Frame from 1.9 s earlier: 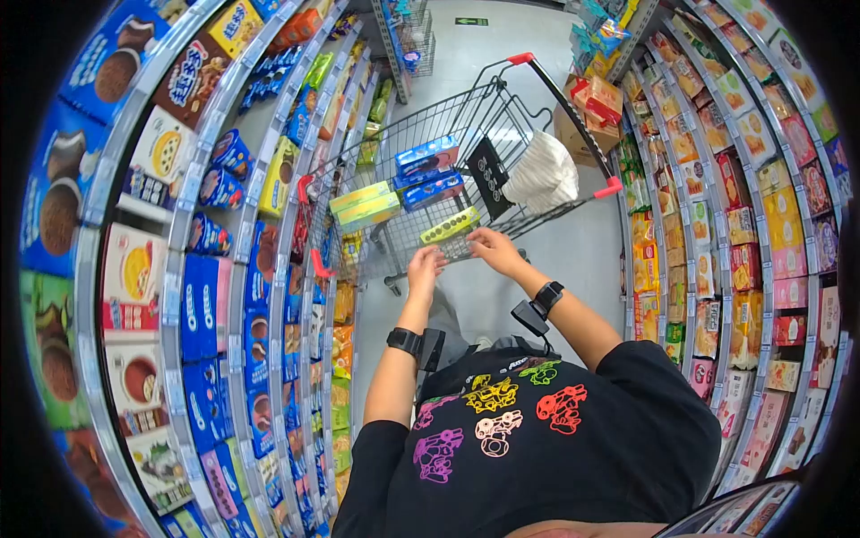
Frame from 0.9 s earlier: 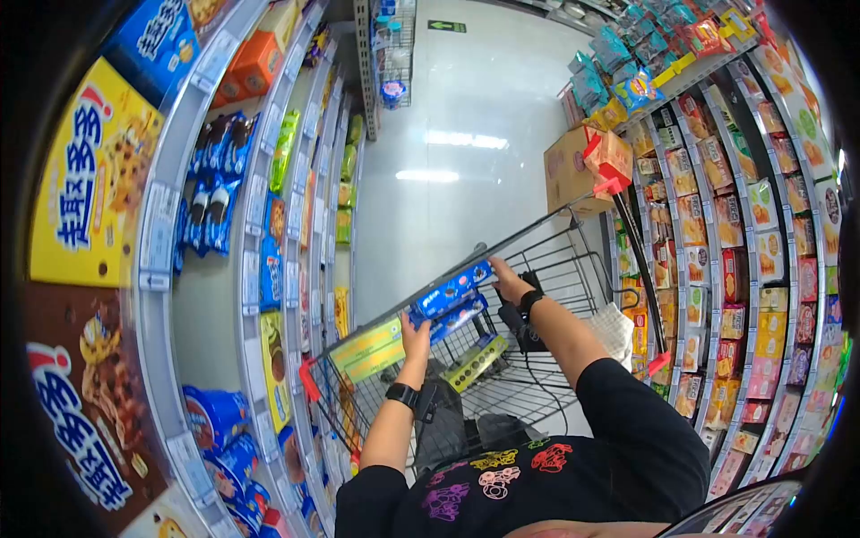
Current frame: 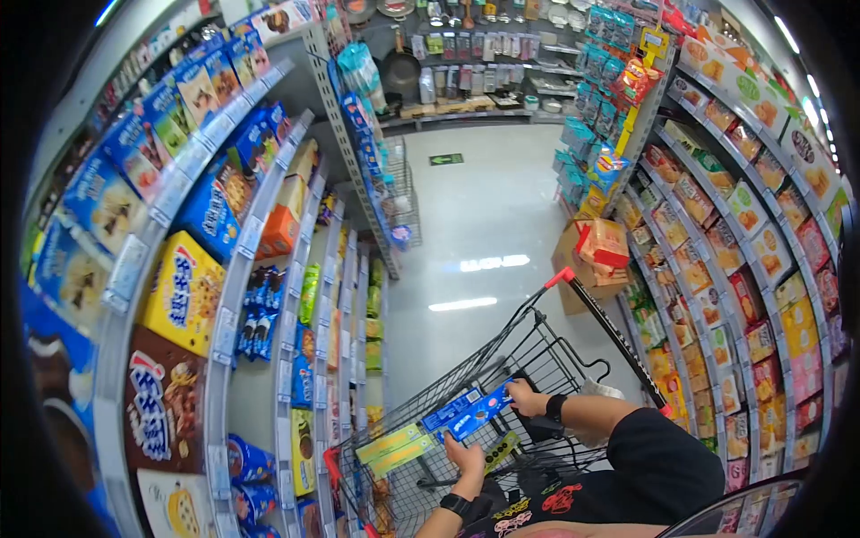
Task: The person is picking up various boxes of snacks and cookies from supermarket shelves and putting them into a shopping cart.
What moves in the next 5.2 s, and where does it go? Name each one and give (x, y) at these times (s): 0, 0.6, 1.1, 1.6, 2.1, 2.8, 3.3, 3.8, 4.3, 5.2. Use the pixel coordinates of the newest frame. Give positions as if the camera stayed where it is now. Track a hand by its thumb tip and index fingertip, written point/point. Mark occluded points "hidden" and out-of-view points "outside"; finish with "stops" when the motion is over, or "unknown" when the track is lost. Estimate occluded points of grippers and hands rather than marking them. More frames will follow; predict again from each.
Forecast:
blue and pink strawberry Oreo box: (477, 413) (489, 462) outside hidden hidden hidden hidden hidden hidden hidden
left hand: (473, 442)/(445, 431) (547, 484)/(527, 486) unknown
right hand: (505, 385)/(504, 387) (514, 430)/(499, 444) outside unknown

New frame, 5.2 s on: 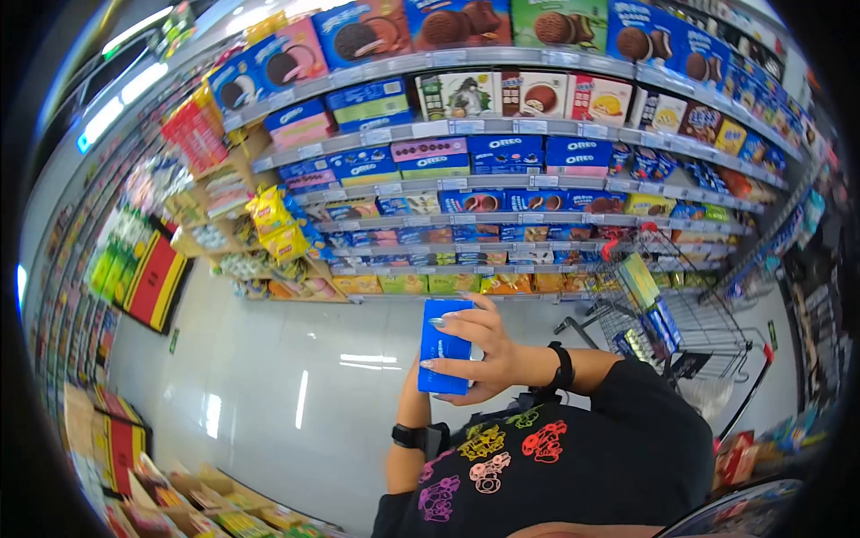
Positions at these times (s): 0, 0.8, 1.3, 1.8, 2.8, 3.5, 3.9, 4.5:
blue and pink strawberry Oreo box: (446, 346) (529, 222) (596, 189) (635, 199) (701, 215) (689, 185) stops
left hand: (449, 347)/(469, 356) (462, 236)/(474, 240) (549, 196)/(545, 190) (600, 191)/(598, 182) (687, 195)/(688, 202) (680, 182)/(682, 185) (674, 182)/(681, 188) (640, 251)/(636, 256)
right hand: (442, 390)/(434, 368) (549, 256)/(572, 187) (628, 196)/(639, 175) (667, 208)/(672, 204) (716, 230)/(715, 236) (698, 189)/(700, 201) (698, 187)/(690, 197) (665, 289)/(659, 294)

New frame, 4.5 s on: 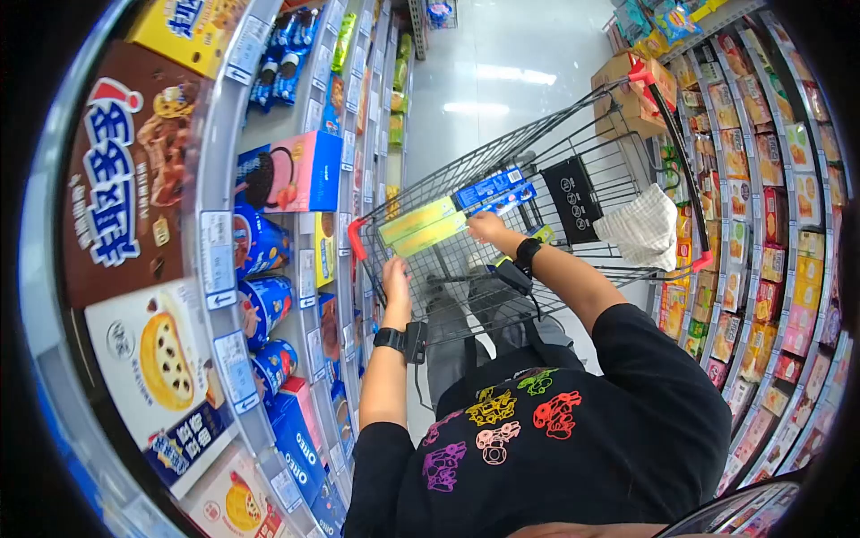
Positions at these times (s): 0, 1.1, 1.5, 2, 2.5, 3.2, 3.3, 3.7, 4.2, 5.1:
light green and yellow Oreo box: (429, 234) (431, 234) (438, 237) (451, 240) (507, 410) outside outside (590, 522) (581, 521) (579, 510)
left hand: (399, 260)/(400, 257) (409, 252)/(398, 245) (418, 259)/(400, 249) (490, 276)/(484, 246) (540, 459)/(560, 459) outside outside outside outside outside
right hand: (467, 219)/(468, 227) (459, 227)/(462, 218) (470, 222)/(465, 226) (486, 214)/(465, 223) (489, 361)/(458, 380) (581, 515)/(554, 512) (585, 497)/(561, 495) (557, 483)/(530, 477) (557, 477)/(530, 469) (556, 468)/(525, 460)

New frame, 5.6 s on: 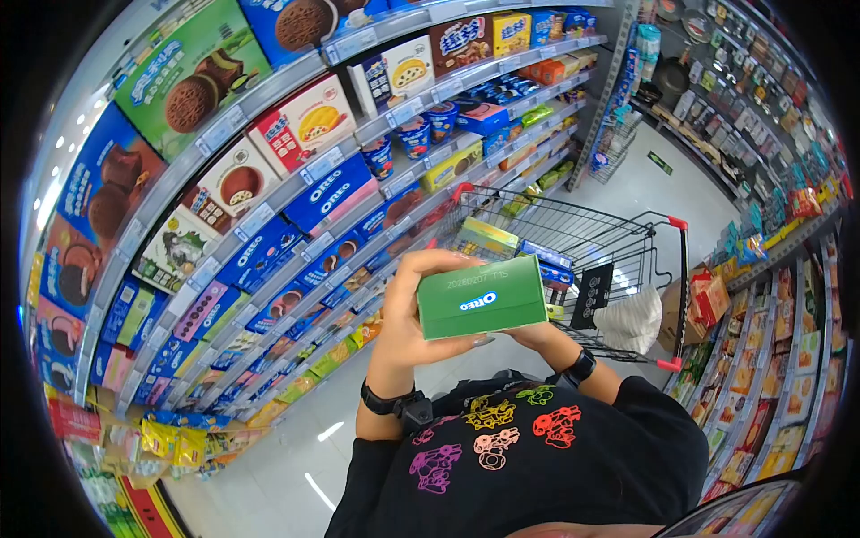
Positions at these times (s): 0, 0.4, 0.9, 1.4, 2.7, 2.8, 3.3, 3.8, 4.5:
light green and yellow Oreo box: (481, 296) (473, 284) (437, 327) (343, 375) (223, 492) (214, 499) (180, 465) (135, 413) (115, 390)
left hand: (483, 340)/(455, 255) (438, 285)/(416, 223) (365, 347)/(387, 307) (276, 409)/(292, 380) (209, 516)/(206, 505) (201, 523)/(199, 514) (172, 488)/(170, 479) (121, 436)/(121, 427) (110, 432)/(104, 419)
right hand: (492, 315)/(470, 288) (565, 330)/(494, 322) (486, 299)/(454, 313) (375, 366)/(354, 344) (253, 517)/(220, 497) (242, 523)/(212, 505) (195, 507)/(169, 485) (146, 454)/(126, 429) (115, 430)/(109, 415)

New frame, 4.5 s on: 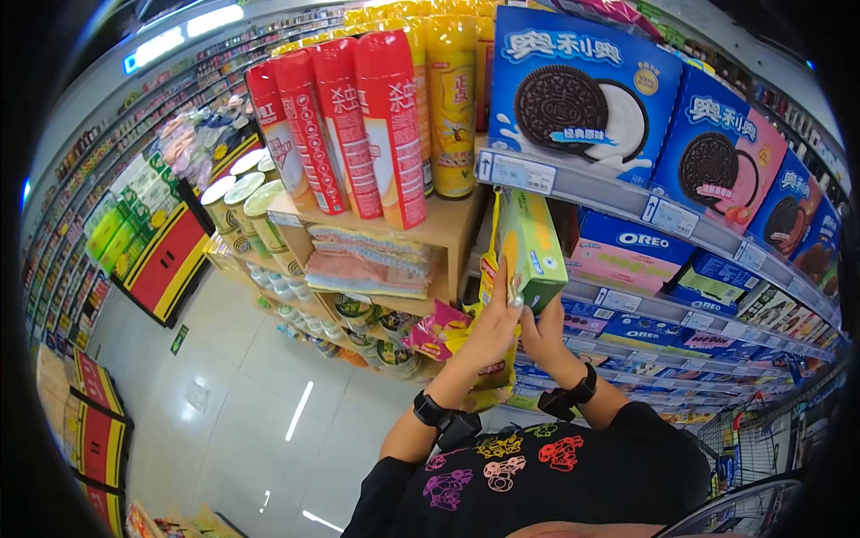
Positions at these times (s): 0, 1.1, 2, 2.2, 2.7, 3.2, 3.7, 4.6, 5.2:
light green and yellow Oreo box: (531, 249) (510, 226) hidden hidden hidden hidden hidden hidden hidden
left hand: (517, 297)/(503, 259) (584, 450)/(586, 455) (653, 520)/(646, 526) (691, 493)/(688, 498) (727, 482)/(725, 486) (756, 472)/(754, 475) (749, 474)/(746, 477) (725, 472)/(715, 473) (729, 470)/(720, 473)
right hand: (522, 306)/(537, 274) (589, 477)/(608, 458) outside outside (709, 517)/(707, 515) (754, 507)/(754, 507) (746, 502)/(737, 507) (720, 488)/(712, 492) (711, 489)/(704, 491)

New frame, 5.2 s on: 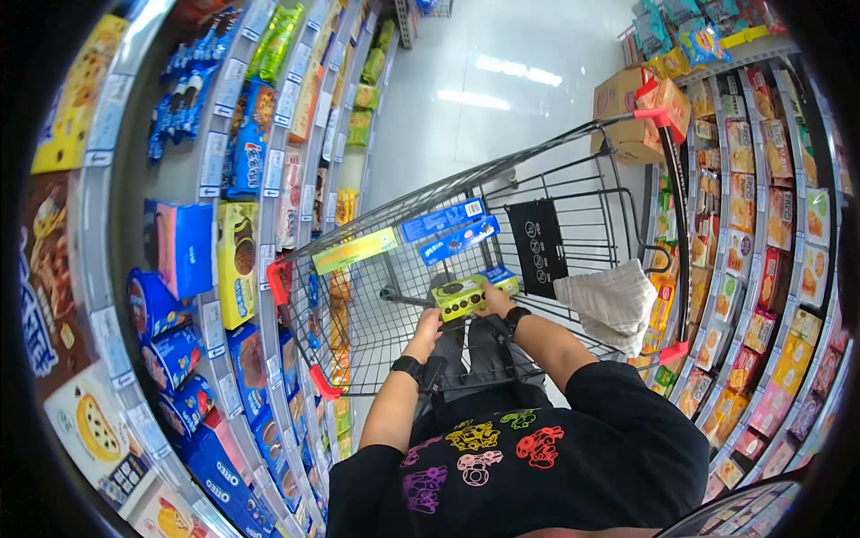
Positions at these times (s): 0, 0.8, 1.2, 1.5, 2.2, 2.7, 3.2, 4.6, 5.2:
blue and green matcha Oreo box: (473, 292) (481, 346) (484, 537) outside outside outside outside outside outside
left hand: (442, 307)/(441, 308) (452, 424)/(451, 395) outside outside outside outside outside outside outside
right hand: (474, 287)/(473, 286) (534, 406)/(537, 370) outside outside outside outside outside outside outside

